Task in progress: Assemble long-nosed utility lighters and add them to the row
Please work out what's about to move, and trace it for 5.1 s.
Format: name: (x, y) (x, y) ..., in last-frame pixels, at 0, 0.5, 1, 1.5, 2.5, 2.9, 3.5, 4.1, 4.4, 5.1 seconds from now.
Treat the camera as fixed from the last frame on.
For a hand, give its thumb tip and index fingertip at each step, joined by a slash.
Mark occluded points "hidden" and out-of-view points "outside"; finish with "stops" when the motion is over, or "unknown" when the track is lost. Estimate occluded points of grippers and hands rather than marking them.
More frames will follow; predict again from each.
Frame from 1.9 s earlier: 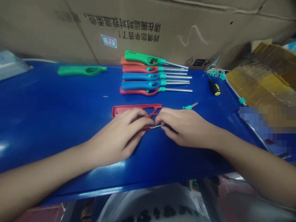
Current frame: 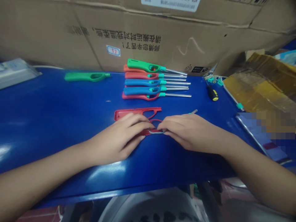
metal nozzle tube with teal collar: (192, 113) (196, 113) (195, 114) (190, 117) (179, 122) (183, 119) (188, 114) (175, 123) (174, 123) (171, 122)
right hand: (167, 133)/(160, 133) (167, 132)/(161, 132) (167, 135)/(161, 135) (165, 133)/(166, 132) (169, 141)/(163, 134) (166, 134)/(163, 132) (168, 136)/(165, 136) (178, 123)/(173, 125) (175, 123)/(176, 124) (180, 121)/(174, 123)

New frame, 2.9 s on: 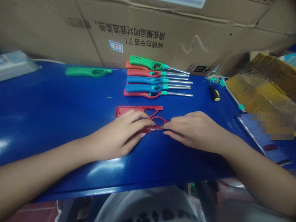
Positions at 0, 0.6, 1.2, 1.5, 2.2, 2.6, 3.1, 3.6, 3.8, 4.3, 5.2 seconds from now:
red lighter shell half with wiring: (148, 129) (147, 129) (147, 128) (148, 128) (147, 127) (147, 126) (147, 127) (150, 127) (150, 127) (152, 126) (152, 124)
metal nozzle tube with teal collar: (184, 118) (190, 113) (176, 122) (176, 122) (172, 121) (170, 119) (185, 113) (174, 123) (172, 124) (173, 125) (206, 122)
right hand: (167, 133)/(164, 131) (169, 135)/(165, 135) (179, 121)/(174, 124) (177, 122)/(177, 123) (181, 120)/(174, 122) (181, 122)/(176, 122) (181, 120)/(175, 121) (172, 125)/(165, 122) (169, 123)/(168, 125) (170, 120)/(172, 126) (163, 134)/(158, 132)

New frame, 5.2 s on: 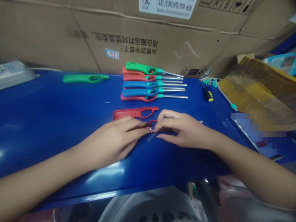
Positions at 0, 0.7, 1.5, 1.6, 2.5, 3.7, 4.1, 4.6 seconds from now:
red lighter shell half with wiring: (149, 126) (146, 128) (144, 128) stops
left hand: (139, 136)/(152, 132) (137, 137)/(152, 132) (139, 138)/(151, 132) (139, 138)/(151, 132) (135, 142)/(152, 133) (136, 143)/(152, 134) (136, 142)/(152, 134) (136, 140)/(156, 132)
right hand: (160, 135)/(155, 134) (162, 128)/(160, 130) (161, 129)/(158, 132) (162, 129)/(158, 133) (162, 128)/(162, 131) (166, 133)/(166, 136) (165, 131)/(163, 135) (167, 132)/(163, 135)

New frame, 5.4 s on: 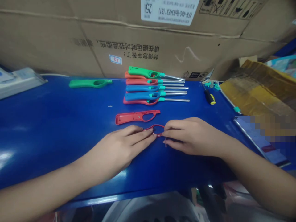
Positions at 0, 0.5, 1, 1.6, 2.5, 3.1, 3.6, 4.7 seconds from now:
red lighter shell half with wiring: (153, 130) (154, 132) (150, 135) (149, 135) (150, 133) (147, 133) (145, 135) (147, 132)
metal nozzle tube with teal collar: hidden hidden (188, 128) (188, 128) (189, 128) (195, 125) (201, 123) hidden
teal plastic trigger: hidden hidden hidden (216, 87) (213, 111) (158, 127) (155, 131) (156, 132)
left hand: (137, 147)/(156, 137) (141, 141)/(156, 134) (133, 145)/(155, 141) (132, 145)/(154, 142) (141, 142)/(152, 140) (146, 138)/(151, 131) (146, 139)/(151, 132) (144, 141)/(157, 131)
right hand: (166, 142)/(165, 139) (165, 140)/(163, 137) (215, 90)/(207, 83) (216, 88)/(210, 83) (213, 111)/(215, 112) (166, 128)/(164, 129) (163, 131)/(161, 134) (166, 128)/(162, 132)

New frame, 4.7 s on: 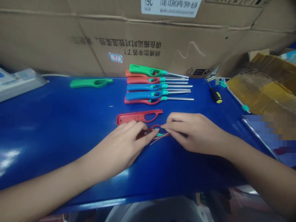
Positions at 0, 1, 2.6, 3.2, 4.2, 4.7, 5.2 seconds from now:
red lighter shell half with wiring: (149, 133) (149, 134) (151, 138) (144, 140) (139, 141) (142, 143) (141, 143)
metal nozzle tube with teal collar: hidden (188, 129) (190, 134) (192, 134) (204, 128) stops
teal plastic trigger: (159, 133) (156, 135) (154, 137) (155, 136) (152, 136) (154, 138) (154, 137)
clear fuel tank with valve: hidden hidden hidden hidden (136, 117) (138, 122) (137, 124)
black and yellow screwdriver: (216, 96) (216, 96) (211, 91) stops
left hand: (146, 142)/(159, 132) (140, 142)/(155, 133) (142, 144)/(154, 136) (136, 144)/(143, 138) (141, 121)/(143, 121) (141, 124)/(145, 115) (136, 123)/(142, 120)
right hand: (169, 129)/(164, 133) (233, 75)/(226, 70) (209, 89)/(213, 83) (219, 91)/(221, 90) (158, 146)/(155, 143) (160, 145)/(159, 146) (160, 145)/(159, 146)

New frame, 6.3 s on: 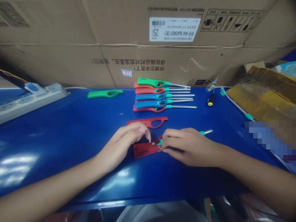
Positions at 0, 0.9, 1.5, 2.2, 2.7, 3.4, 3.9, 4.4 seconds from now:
red lighter shell half with wiring: (148, 149) (150, 155) (154, 144) stops
metal nozzle tube with teal collar: (203, 133) (199, 129) (207, 134) (209, 137) stops
left hand: (145, 126)/(148, 141) (158, 142)/(155, 148) (156, 142)/(156, 147) (158, 140)/(157, 145) (159, 140)/(159, 145) (160, 143)/(159, 148) (160, 145)/(158, 153) (160, 141)/(158, 147)
right hand: (165, 150)/(165, 151) (167, 150)/(164, 151) (166, 144)/(166, 146) (164, 145)/(164, 144) (163, 142)/(162, 147) (163, 143)/(162, 148) (163, 145)/(162, 149) (163, 140)/(163, 143)

